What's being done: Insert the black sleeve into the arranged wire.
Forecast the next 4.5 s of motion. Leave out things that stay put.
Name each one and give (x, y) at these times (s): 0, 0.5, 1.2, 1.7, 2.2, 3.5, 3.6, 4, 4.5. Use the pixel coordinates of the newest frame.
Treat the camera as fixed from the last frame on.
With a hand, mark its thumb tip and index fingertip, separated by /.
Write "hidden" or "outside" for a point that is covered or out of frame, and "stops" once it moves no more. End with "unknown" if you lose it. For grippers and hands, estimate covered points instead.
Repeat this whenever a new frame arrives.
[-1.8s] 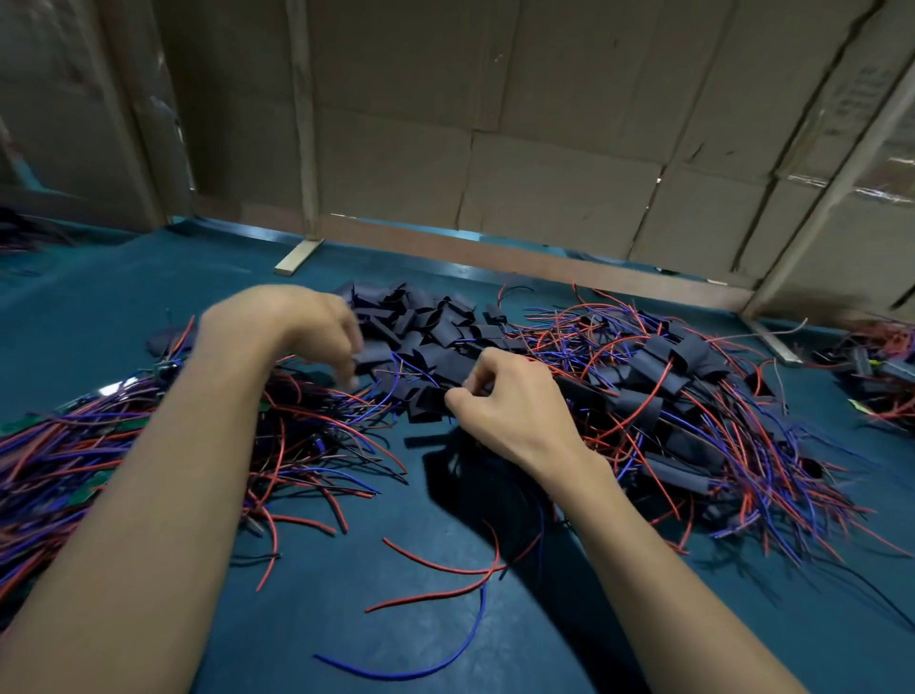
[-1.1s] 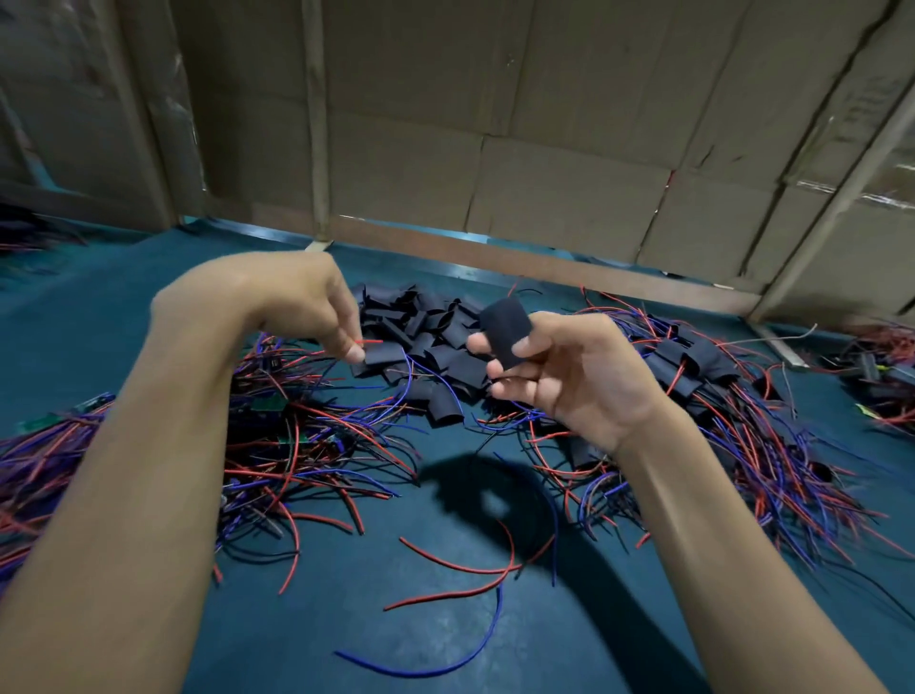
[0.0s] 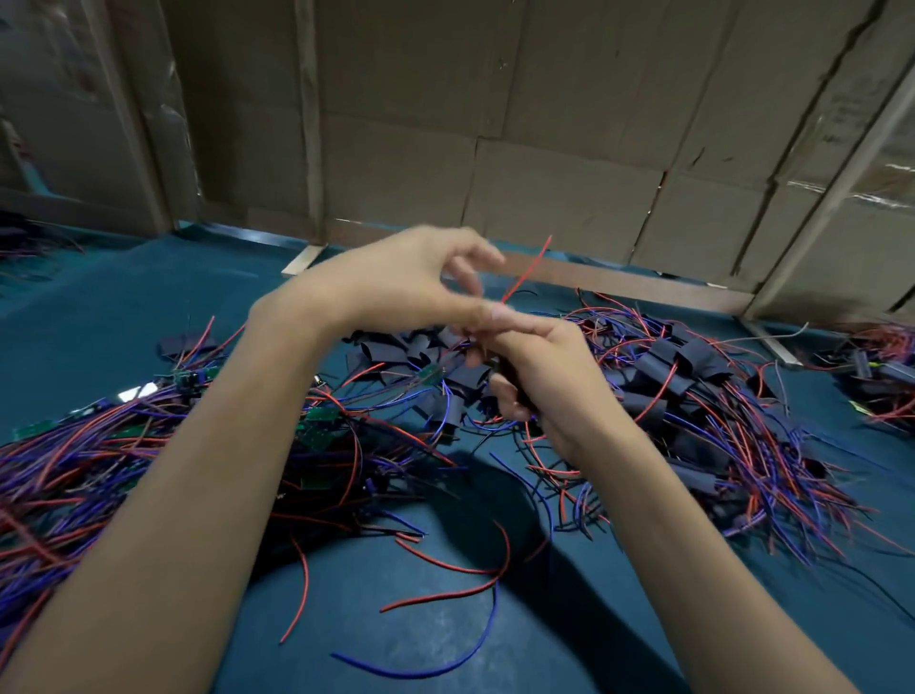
black sleeve: (510, 378) (593, 335) (609, 324) (548, 340) (533, 342) (527, 368) (525, 368) (529, 372) (552, 346)
small circuit board with wires: (429, 375) (502, 293) (528, 287) (484, 223) (407, 110) (420, 130) (416, 127) (434, 117) (550, 200)
left hand: (518, 313)/(508, 279) (472, 240)/(430, 213) (545, 284)/(557, 296) unknown
right hand: (473, 332)/(457, 341) (560, 265)/(541, 267) (576, 242)/(562, 269) (480, 349)/(534, 360) (451, 343)/(516, 369) (438, 393)/(502, 397) (436, 395)/(498, 402) (446, 408)/(507, 411) (465, 346)/(524, 386)

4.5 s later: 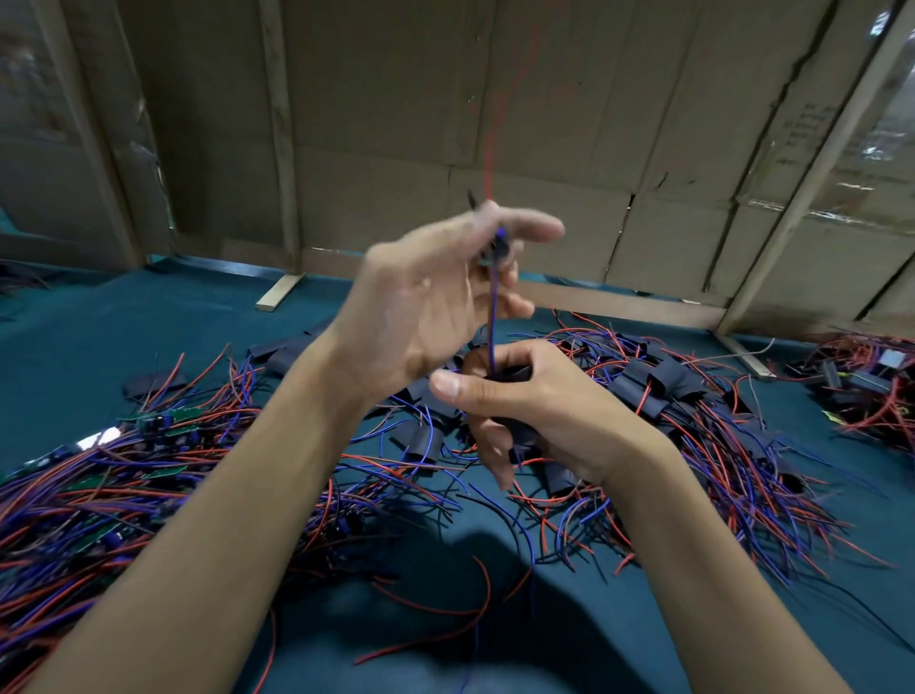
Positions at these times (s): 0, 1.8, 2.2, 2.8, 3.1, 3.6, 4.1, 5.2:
black sleeve: (512, 384) (546, 385) (555, 359) (617, 382) (651, 395) (713, 418) stops
small circuit board with wires: (495, 246) (547, 365) (553, 354) (616, 379) (650, 393) (713, 418) stops
black sleeve: hidden hidden hidden hidden hidden (388, 269) (372, 243) hidden
small circuit board with wires: hidden hidden hidden hidden hidden (292, 455) (434, 491) (534, 430)
right hand: (429, 384)/(492, 421) (607, 254)/(507, 402) (602, 243)/(541, 364) (645, 408)/(690, 335) (547, 364)/(535, 309) (367, 463)/(374, 445) (529, 489)/(524, 452) (505, 424)/(490, 428)

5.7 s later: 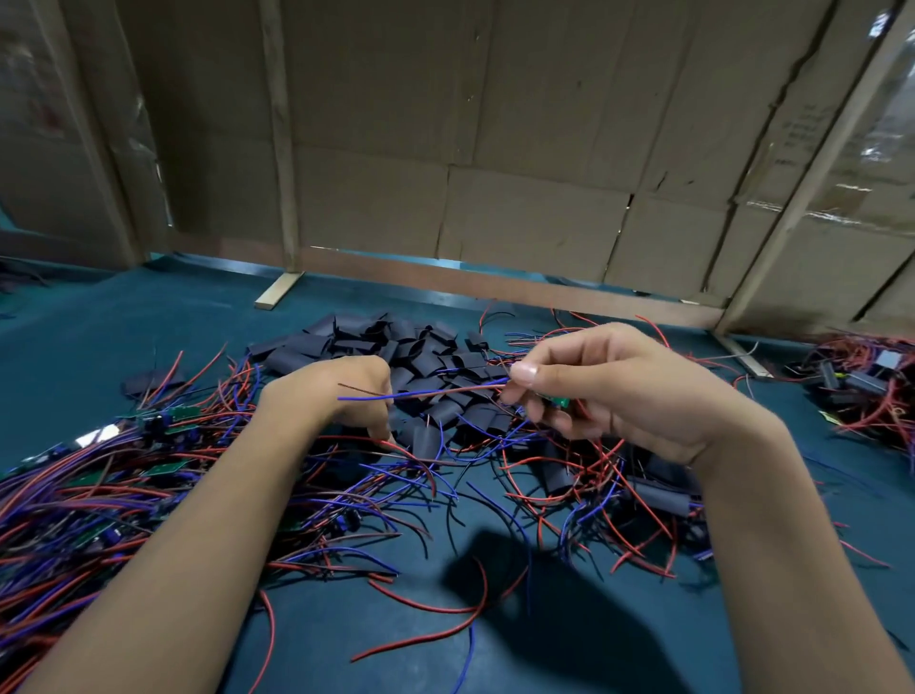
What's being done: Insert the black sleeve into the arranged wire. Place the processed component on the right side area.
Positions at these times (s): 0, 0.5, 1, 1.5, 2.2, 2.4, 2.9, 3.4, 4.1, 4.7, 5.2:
black sleeve: hidden (461, 322) (463, 342) (468, 334) (455, 341) (490, 334) (468, 327) (493, 319) (498, 327) (555, 316) (661, 392)
small circuit board with wires: (559, 402) (693, 333) (687, 343) (685, 358) (631, 350) (574, 356) (517, 326) (522, 321) (526, 323) (560, 316) (661, 392)
left hand: (385, 439)/(373, 425) (455, 362)/(483, 309) (451, 376)/(487, 323) (460, 374)/(492, 320) (461, 367)/(494, 322) (500, 363)/(521, 313) (482, 350)/(507, 298) (498, 340)/(528, 280) (504, 346)/(532, 286) (522, 356)/(533, 277) (370, 417)/(347, 389)
right hand: (521, 378)/(509, 405) (662, 310)/(640, 308) (640, 320)/(636, 328) (635, 335)/(632, 347) (582, 324)/(580, 320) (526, 340)/(531, 333) (525, 339)/(537, 292) (525, 339)/(549, 320) (537, 345)/(544, 325) (574, 318)/(595, 306) (523, 342)/(510, 322)

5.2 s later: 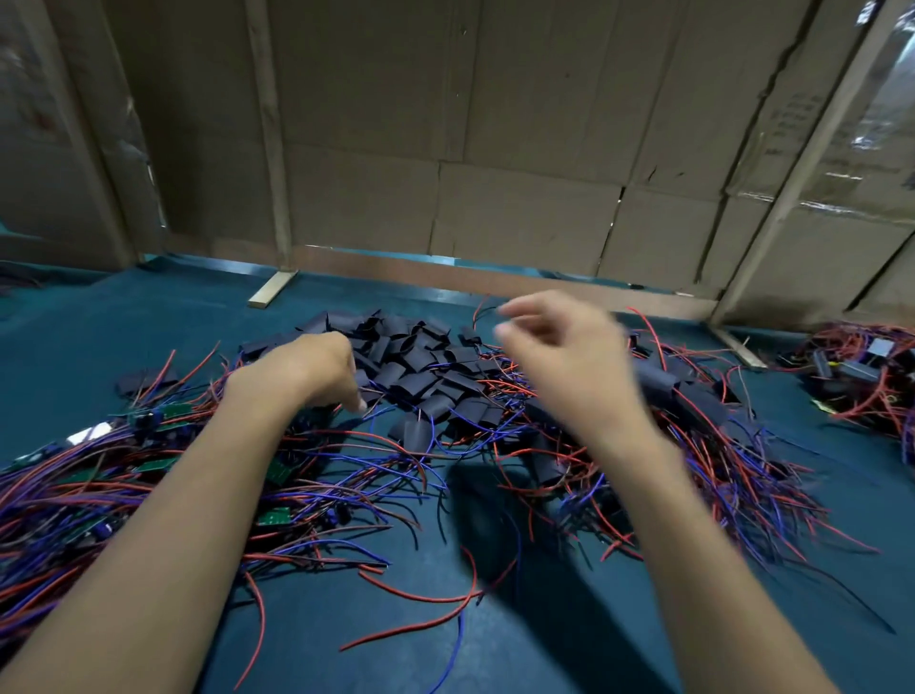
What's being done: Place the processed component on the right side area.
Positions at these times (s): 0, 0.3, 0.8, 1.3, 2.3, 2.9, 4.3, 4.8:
black sleeve: hidden hidden (482, 340) (553, 338) (509, 384) (481, 414) (566, 323) (560, 335)
small circuit board with wires: hidden hidden hidden (363, 372) (335, 242) (431, 335) (469, 293) hidden
left hand: (361, 412)/(339, 384) (372, 402)/(335, 372) (368, 428)/(358, 398) (417, 354)/(417, 352) (301, 128)/(331, 132) (445, 216)/(433, 265) (527, 308)/(534, 301) (526, 319)/(538, 308)
right hand: (509, 334)/(496, 314) (429, 452)/(395, 434) (490, 342)/(474, 336) (511, 286)/(529, 311) (450, 438)/(446, 393) (414, 423)/(435, 476) (487, 348)/(544, 347) (483, 363)/(537, 359)

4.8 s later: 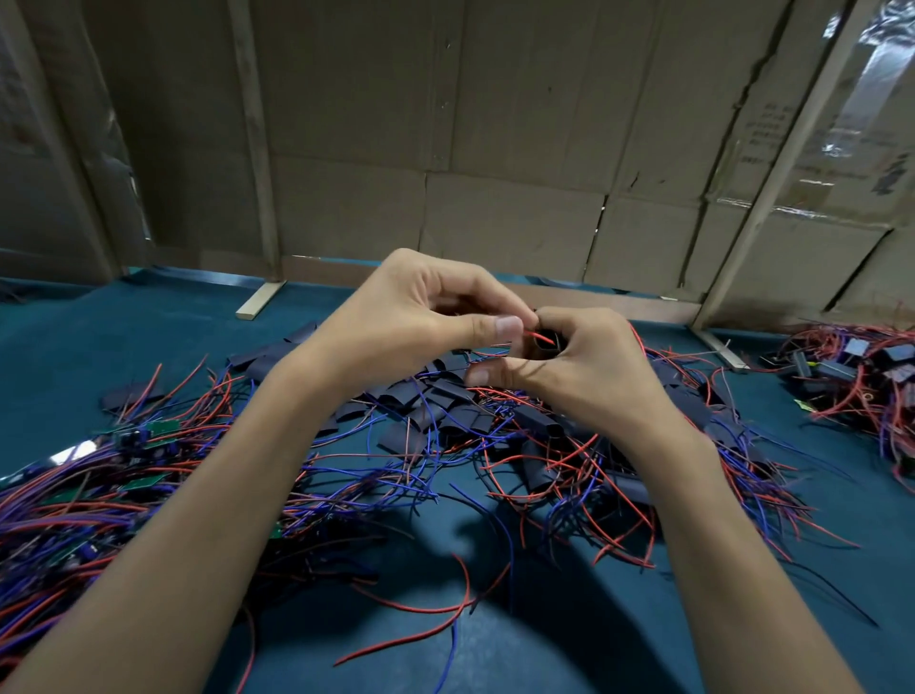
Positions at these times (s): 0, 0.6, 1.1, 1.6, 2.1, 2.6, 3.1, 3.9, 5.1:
black sleeve: (545, 343) (541, 358) (559, 354) (577, 351) (536, 357) (523, 352) (509, 358) (502, 336) (485, 352)
small circuit board with wires: hidden hidden (484, 374) (449, 330) (476, 327) (508, 342) (501, 355) (477, 323) (476, 352)
left hand: (511, 329)/(522, 318) (537, 336)/(511, 333) (493, 398)/(501, 385) (461, 350)/(462, 341) (481, 335)/(492, 330) (510, 346)/(501, 365) (499, 360)/(480, 381) (471, 327)/(466, 339) (455, 358)/(448, 366)
right hand: (469, 374)/(523, 367) (500, 349)/(541, 388) (565, 260)/(592, 341) (508, 384)/(567, 374) (467, 379)/(542, 379) (476, 371)/(507, 329) (469, 391)/(482, 284) (487, 358)/(499, 278) (468, 370)/(459, 300)

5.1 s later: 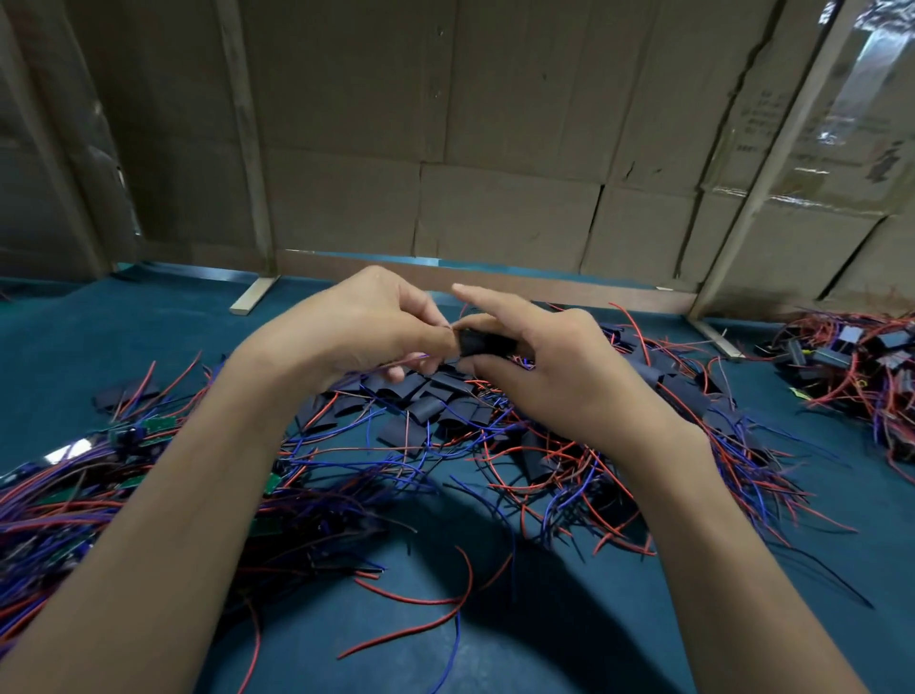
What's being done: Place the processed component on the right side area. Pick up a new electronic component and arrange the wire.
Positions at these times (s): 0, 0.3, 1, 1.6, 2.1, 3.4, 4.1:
black sleeve: (486, 343) (651, 265) hidden hidden hidden hidden hidden
small circuit board with wires: (476, 343) (647, 263) hidden hidden hidden hidden hidden
small circuit board with wires: hidden hidden (261, 480) (471, 345) (598, 327) (629, 343) (518, 327)
black sleeve: hidden hidden hidden hidden hidden (430, 319) (471, 331)
left hand: (455, 350)/(449, 358) (370, 303)/(349, 310) (373, 351)/(360, 355) (451, 253)/(445, 264) (429, 382)/(381, 403) (421, 352)/(435, 309) (470, 350)/(487, 309)
right hand: (469, 362)/(458, 292) (623, 268)/(627, 234) (496, 314)/(486, 312) (465, 306)/(441, 313) (566, 290)/(545, 296) (565, 315)/(556, 339) (514, 343)/(515, 260)

